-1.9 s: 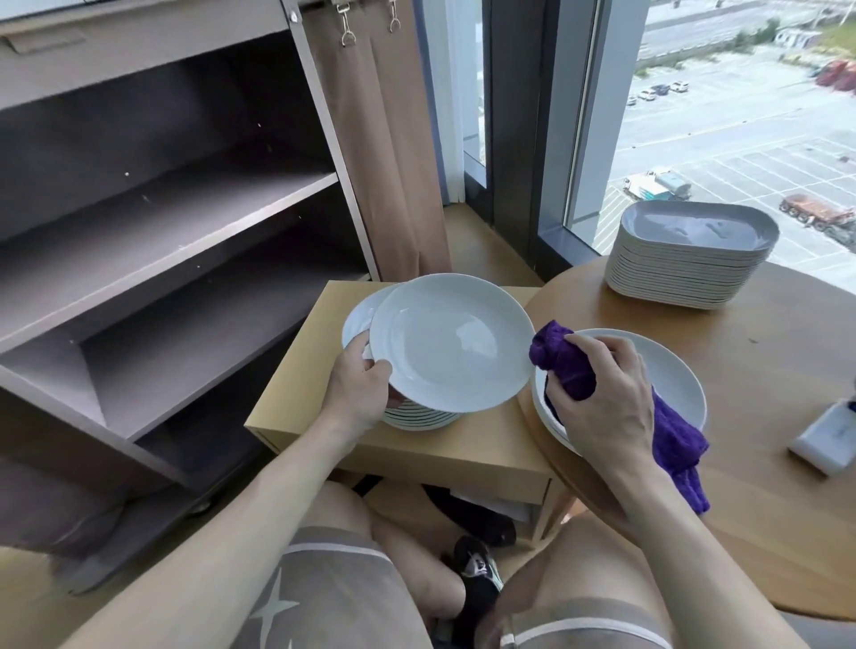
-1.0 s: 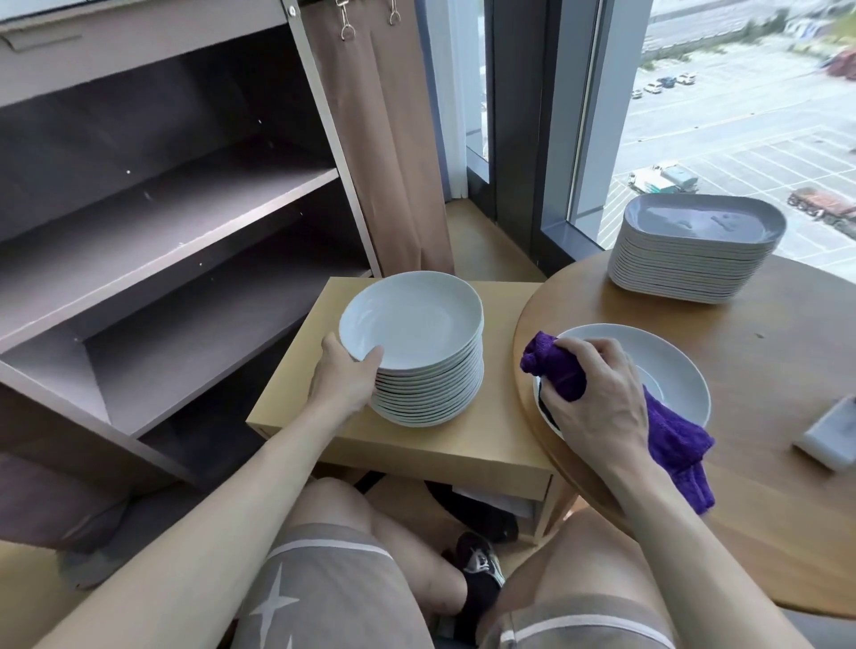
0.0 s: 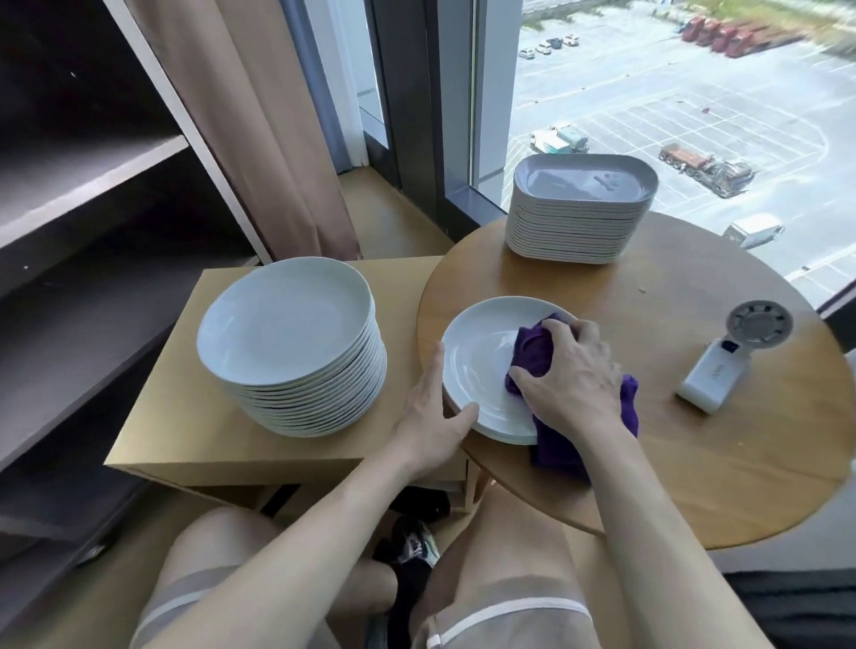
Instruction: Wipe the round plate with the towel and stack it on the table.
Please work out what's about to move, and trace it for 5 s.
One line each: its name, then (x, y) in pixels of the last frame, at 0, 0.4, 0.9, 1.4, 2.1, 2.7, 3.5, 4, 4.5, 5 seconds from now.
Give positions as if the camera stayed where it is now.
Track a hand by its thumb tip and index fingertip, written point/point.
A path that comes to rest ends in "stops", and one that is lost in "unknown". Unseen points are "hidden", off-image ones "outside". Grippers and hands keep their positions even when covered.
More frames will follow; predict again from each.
purple towel: (559, 388) (553, 380) (538, 402) (567, 394) (536, 387) (566, 406) (534, 387) (553, 408) (567, 382) (546, 366)
left hand: (476, 403)/(439, 339) (480, 408)/(439, 342) (486, 406)/(439, 334) (473, 403)/(441, 338) (485, 410)/(440, 334) (479, 423)/(442, 340) (485, 425)/(457, 342) (483, 424)/(443, 338) stops
right hand: (517, 367)/(546, 328) (505, 358)/(525, 319) (477, 384)/(458, 359) (550, 348)/(543, 330) (476, 369)/(453, 348) (549, 376)/(525, 355) (470, 359)/(462, 336) (514, 400)/(499, 372) (540, 340)/(539, 321) (474, 339)/(475, 324)

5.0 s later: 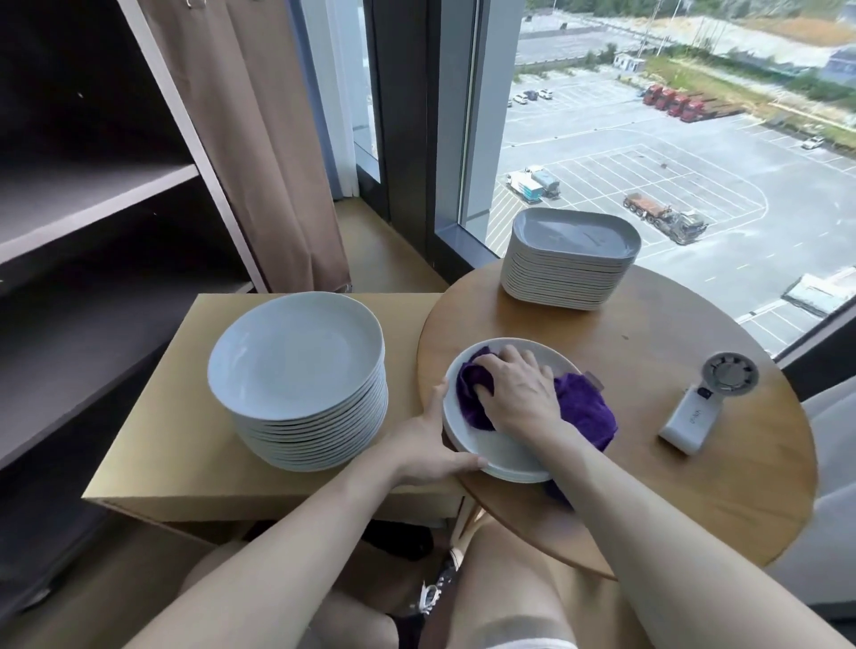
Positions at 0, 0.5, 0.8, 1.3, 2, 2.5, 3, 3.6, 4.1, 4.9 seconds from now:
purple towel: (544, 407) (553, 461) (565, 443) (549, 418) (534, 457) (538, 456) (533, 452) (547, 445) (549, 444) (550, 438)
left hand: (489, 461)/(452, 377) (486, 460)/(450, 380) (488, 462)/(455, 376) (487, 462)/(448, 371) (488, 463)/(447, 374) (487, 461)/(445, 374) (489, 458)/(451, 373) (481, 466)/(486, 455) (476, 456)/(471, 466) (466, 436)/(465, 436)
right hand: (477, 378)/(477, 363) (529, 420)/(529, 405) (550, 383)/(552, 375) (500, 364)/(500, 349) (485, 426)/(483, 402) (498, 436)/(508, 395) (507, 428)/(507, 389) (537, 417)/(539, 375) (541, 415)/(544, 372) (537, 411)/(544, 366)

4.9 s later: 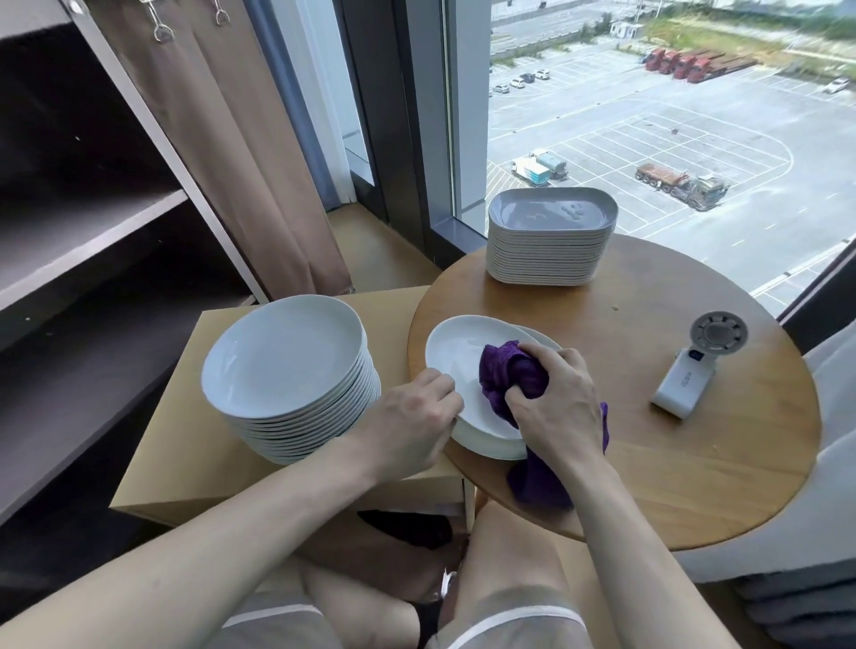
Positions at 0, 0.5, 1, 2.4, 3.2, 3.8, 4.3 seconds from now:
purple towel: (531, 412) (525, 406) (505, 394) (537, 412) (542, 422) (526, 400) (516, 438)
round white plate: (490, 376) (467, 365) (376, 327) (279, 352) stops
left hand: (446, 417)/(445, 418) (413, 374)/(415, 398) (320, 363)/(325, 371) (383, 434)/(386, 398) (476, 436)/(432, 366) stops
right hand: (516, 387)/(520, 343) (511, 380)/(518, 333) (489, 377)/(503, 330) (536, 375)/(550, 337) (532, 399)/(537, 365) (477, 371)/(468, 351) (478, 423)/(465, 390)

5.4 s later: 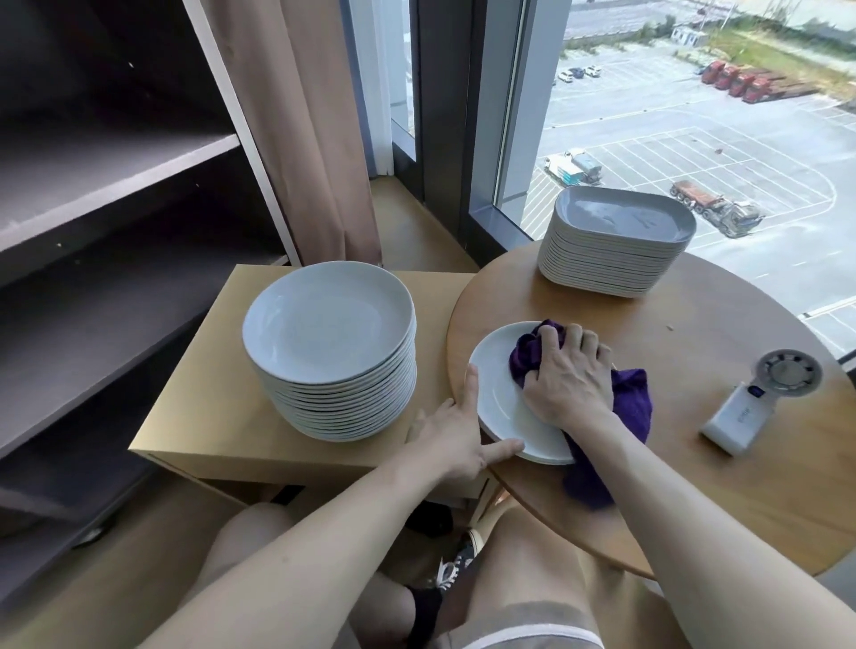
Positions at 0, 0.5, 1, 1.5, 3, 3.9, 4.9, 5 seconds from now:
purple towel: (586, 399) (560, 424) (576, 466) (601, 410) (606, 431) (567, 433) (601, 413) (588, 407)
right hand: (538, 372)/(546, 341) (505, 410)/(493, 372) (542, 433)/(538, 412) (559, 381)/(560, 353) (564, 377)/(571, 363) (505, 397)/(501, 383) (543, 359)/(553, 347) (526, 357)/(537, 344)

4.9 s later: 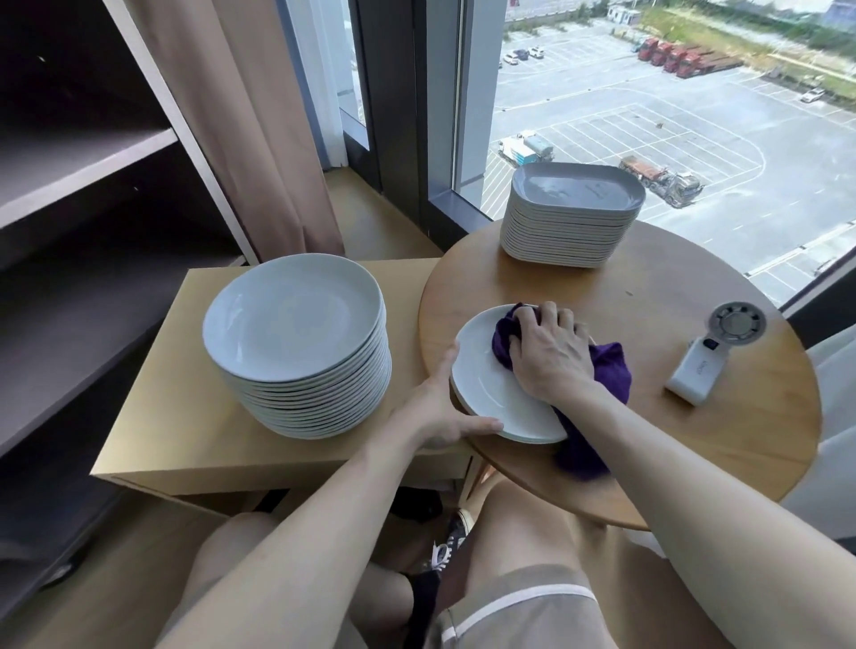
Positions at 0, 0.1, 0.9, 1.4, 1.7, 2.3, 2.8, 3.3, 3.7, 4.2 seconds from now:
purple towel: (572, 380) (560, 376) (550, 424) (561, 418) (563, 415) (586, 426) (578, 426) (583, 419) (578, 416) (534, 422)
round white plate: (523, 371) (523, 371) (523, 371) (523, 371) (523, 371) (523, 371) (528, 371) (523, 358) (465, 301) (307, 290)
left hand: (500, 428)/(452, 340) (501, 428)/(452, 341) (509, 430)/(457, 337) (500, 426)/(455, 337) (499, 426)/(454, 337) (499, 419)/(457, 352) (474, 427)/(475, 434) (463, 379)/(474, 393) (414, 331)/(421, 345) (266, 351)/(277, 348)
right hand: (513, 334)/(522, 322) (497, 334)/(507, 321) (498, 397)/(488, 382) (526, 396)/(537, 362) (544, 390)/(543, 356) (584, 397)/(588, 362) (569, 387)/(578, 354) (579, 377)/(593, 343) (570, 376)/(588, 338) (522, 391)/(535, 346)

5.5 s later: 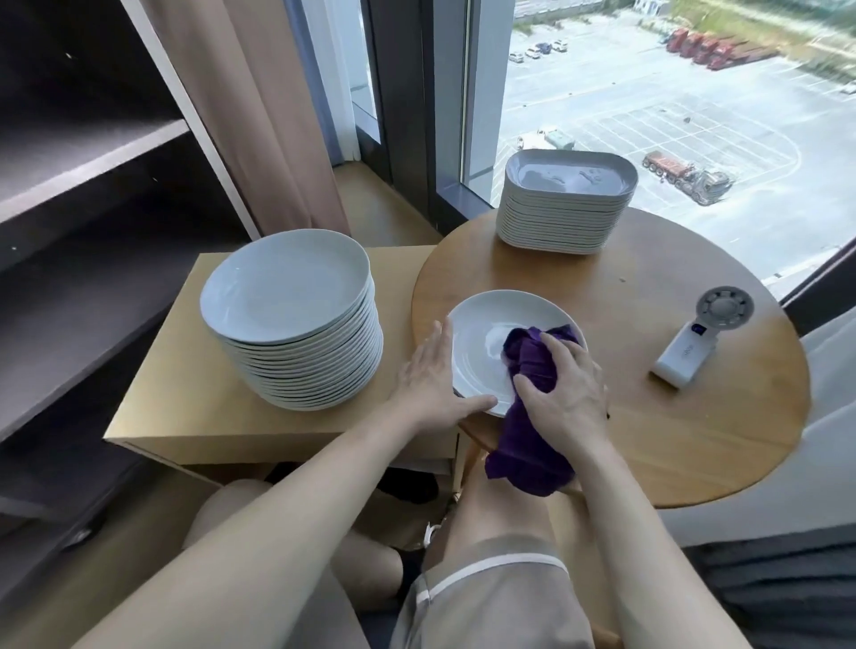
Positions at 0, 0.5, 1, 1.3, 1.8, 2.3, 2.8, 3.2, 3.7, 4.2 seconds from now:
purple towel: (535, 408) (533, 388) (508, 397) (528, 405) (562, 397) (534, 384) (516, 403) (548, 408) (525, 389) (513, 407)
right hand: (521, 374)/(546, 333) (521, 350)/(522, 302) (479, 368)/(454, 338) (496, 387)/(468, 373) (550, 359)/(535, 331) (482, 333)/(485, 311) (475, 369)/(459, 362) (543, 366)/(532, 342) (497, 333)/(503, 315) (472, 365)/(455, 356)

